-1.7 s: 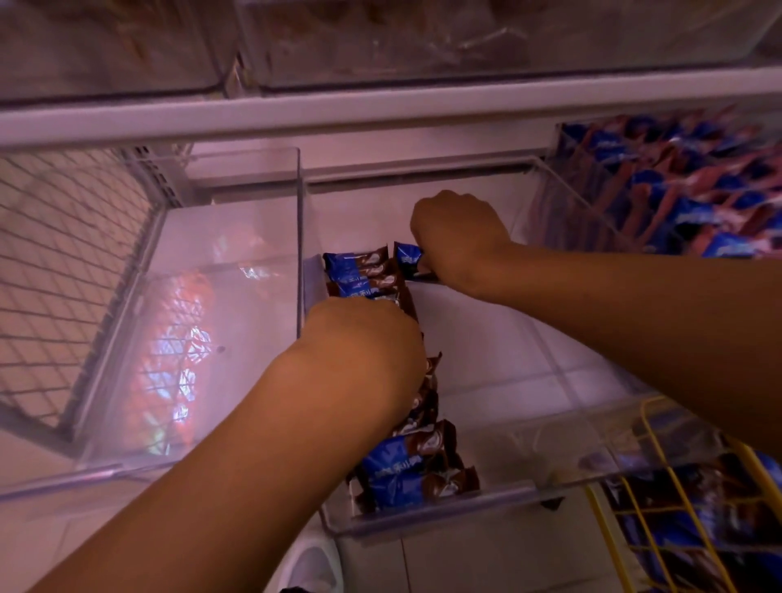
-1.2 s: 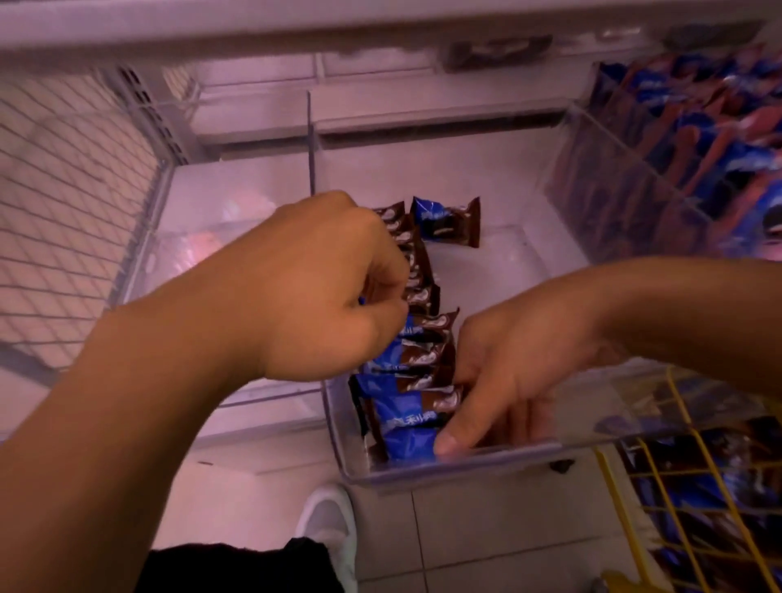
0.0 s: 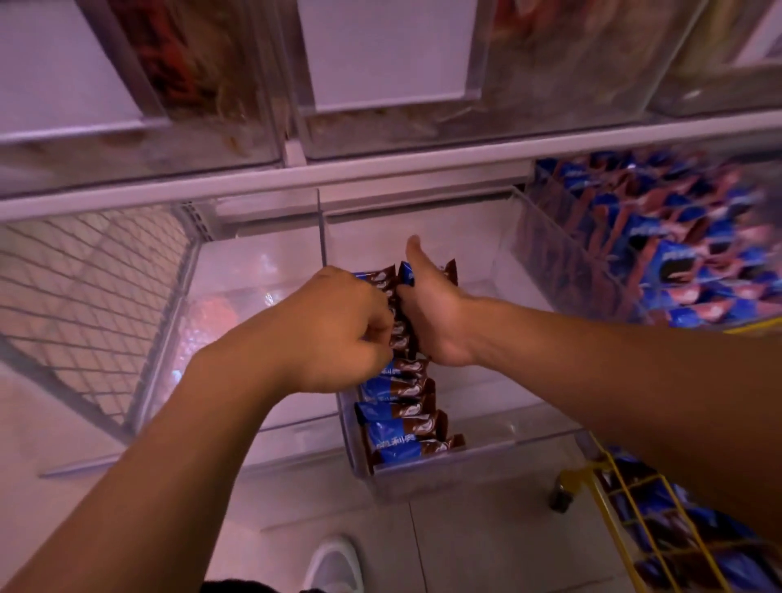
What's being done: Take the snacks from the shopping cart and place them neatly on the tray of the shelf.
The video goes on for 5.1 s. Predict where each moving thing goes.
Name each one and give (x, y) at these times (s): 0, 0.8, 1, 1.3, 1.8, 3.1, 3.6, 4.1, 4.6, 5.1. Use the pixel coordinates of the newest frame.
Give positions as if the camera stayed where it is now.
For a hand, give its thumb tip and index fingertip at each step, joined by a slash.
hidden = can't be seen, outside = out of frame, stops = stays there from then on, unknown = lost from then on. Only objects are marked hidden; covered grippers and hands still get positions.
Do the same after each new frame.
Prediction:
bunch of blue and brown snack packets: hidden hidden hidden outside outside outside outside outside (535, 385) (433, 311)
left hand: (386, 352)/(372, 363) outside/(754, 451) (708, 512)/(726, 405) (732, 467)/(760, 410) outside outside (781, 371)/(752, 314) outside (507, 337)/(492, 226) (369, 358)/(359, 351)
right hand: (410, 239)/(358, 300) outside (771, 522)/outside outside outside outside outside outside (516, 374)/(499, 336) (440, 330)/(418, 263)

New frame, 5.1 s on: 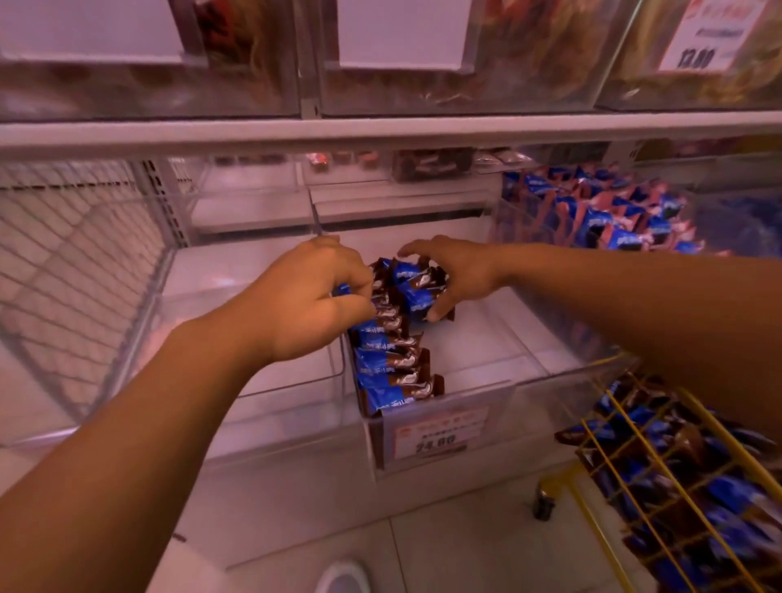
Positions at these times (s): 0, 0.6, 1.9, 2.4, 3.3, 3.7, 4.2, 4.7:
bunch of blue and brown snack packets: hidden hidden hidden (762, 455) outside outside (764, 294) (711, 283)
left hand: (377, 306)/(359, 314) (380, 310)/(369, 316) outside/(744, 422) (765, 533)/(722, 471) (770, 296)/(775, 334) (774, 288)/(743, 295) (709, 307)/(703, 265) (662, 304)/(655, 233)
right hand: (427, 316)/(404, 258) (424, 316)/(405, 242) outside outside/(740, 435) outside outside outside (759, 334)/(768, 257)

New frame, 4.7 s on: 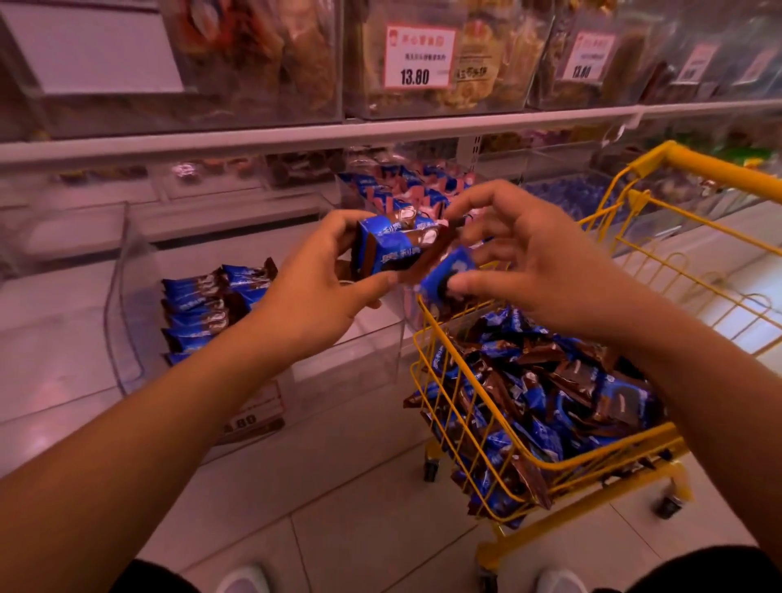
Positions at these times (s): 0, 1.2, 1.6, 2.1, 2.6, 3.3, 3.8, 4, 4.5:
bunch of blue and brown snack packets: (415, 254) (243, 237) (289, 319) (274, 321) (282, 328) stops
bunch of blue and brown snack packets: hidden hidden hidden hidden hidden hidden (572, 338) (547, 314) (494, 281)
left hand: (396, 275)/(384, 219) (241, 268)/(188, 196) (250, 359)/(246, 361) (241, 362)/(237, 366) (336, 247)/(301, 265) (482, 410)/(491, 375) (522, 343)/(520, 341) (501, 276)/(505, 281) (457, 248)/(489, 274)
right hand: (450, 289)/(448, 230) (252, 290)/(238, 246) (307, 337)/(285, 303) (279, 341)/(275, 317) (353, 236)/(392, 239) (574, 392)/(561, 322) (603, 361)/(586, 321) (590, 346)/(573, 308) (509, 308)/(496, 267)

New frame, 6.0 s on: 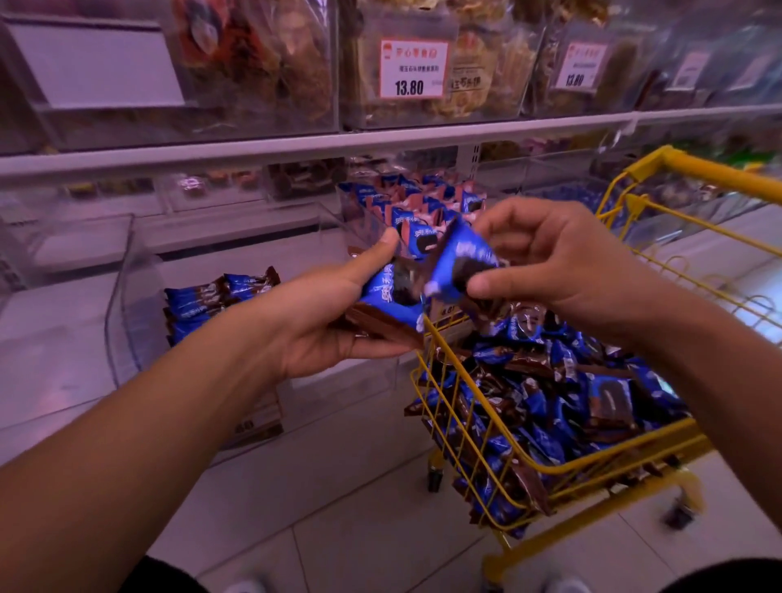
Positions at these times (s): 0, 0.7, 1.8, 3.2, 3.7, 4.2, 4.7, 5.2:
bunch of blue and brown snack packets: (428, 284) (368, 316) (296, 345) (288, 356) stops
bunch of blue and brown snack packets: hidden hidden hidden hidden hidden hidden (507, 406) (461, 297)
blue and brown snack packet: hidden hidden hidden hidden hidden (592, 417) (570, 395) (570, 329)
left hand: (402, 236)/(425, 278) (370, 344)/(400, 296) (288, 365)/(267, 338) (553, 474)/(517, 437) (534, 496)/(508, 466) (524, 301)/(512, 326) (497, 435)/(495, 388) (500, 277)/(493, 282)
right hand: (476, 291)/(465, 241) (399, 331)/(390, 241) (299, 368)/(271, 339) (606, 429)/(568, 376) (608, 429)/(591, 399) (592, 418)/(590, 409) (570, 370)/(573, 374) (589, 309)/(577, 316)

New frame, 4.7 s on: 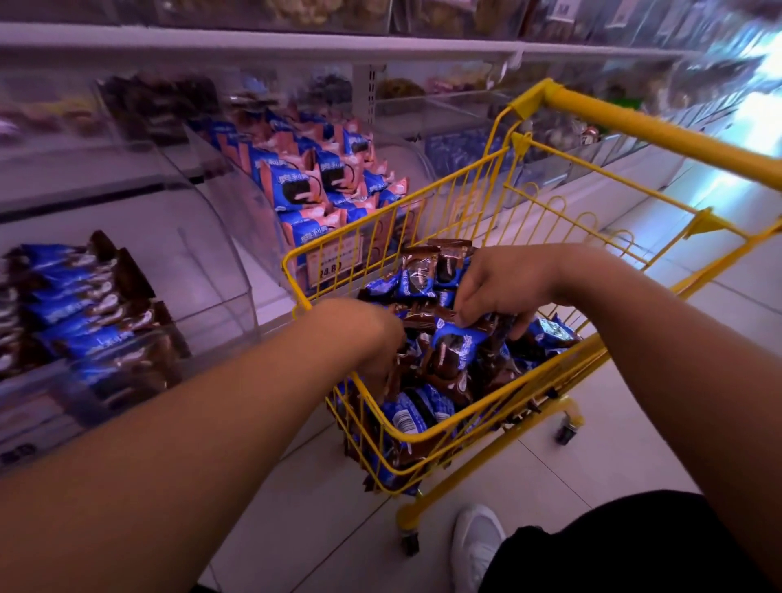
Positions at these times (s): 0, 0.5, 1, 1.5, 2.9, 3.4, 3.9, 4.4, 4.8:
bunch of blue and brown snack packets: (397, 367) (317, 251) (151, 331) (11, 185) hidden hidden hidden hidden (68, 251)
blue and brown snack packet: (452, 348) (439, 279) (218, 253) (117, 280) (95, 367) stops
left hand: (384, 400)/(387, 349) (359, 224)/(354, 231) (203, 300)/(237, 326) (40, 157)/(81, 166) (38, 298)/(28, 274) (42, 288)/(39, 258) (49, 296)/(46, 274) (58, 302)/(56, 273) (82, 280)/(95, 216)
right hand: (454, 322)/(457, 326) (460, 254)/(450, 263) (212, 255)/(224, 253) (69, 209)/(79, 248) (106, 371)/(107, 363) (110, 385)/(104, 352) (107, 313)/(139, 343) (85, 325)/(136, 353) (77, 265)/(15, 177)

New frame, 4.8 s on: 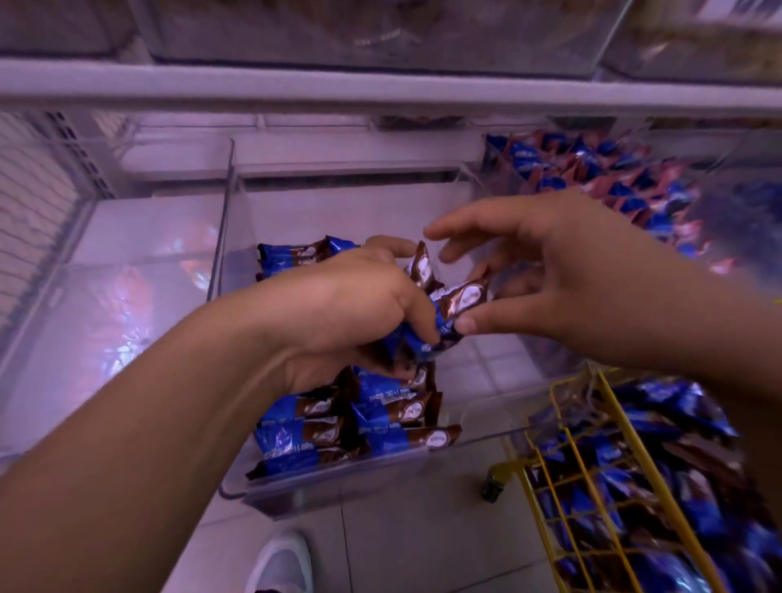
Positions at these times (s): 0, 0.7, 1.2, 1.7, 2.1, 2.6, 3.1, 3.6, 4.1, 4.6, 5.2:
bunch of blue and brown snack packets: (430, 308) (470, 273) (416, 265) (416, 252) (416, 249) (419, 254) (430, 257) stops
bunch of blue and brown snack packets: hidden hidden hidden hidden hidden hidden hidden (690, 426) (682, 442) (772, 372) (767, 381)
left hand: (434, 343)/(437, 260) (412, 253)/(383, 223) (408, 349)/(378, 289) (406, 315)/(374, 266) (404, 324)/(372, 272) (411, 325)/(376, 271) (766, 381)/(713, 342) (642, 414)/(641, 400) (636, 432)/(662, 394) (711, 378)/(715, 364) (714, 370)/(709, 328)
right hand: (455, 343)/(420, 229) (454, 302)/(451, 255) (419, 276)/(417, 247) (426, 256)/(435, 234) (434, 258)/(438, 231) (436, 248)/(427, 234) (765, 536)/(735, 421) (707, 488)/(698, 384) (698, 499)/(689, 448) outside outside/(719, 389)

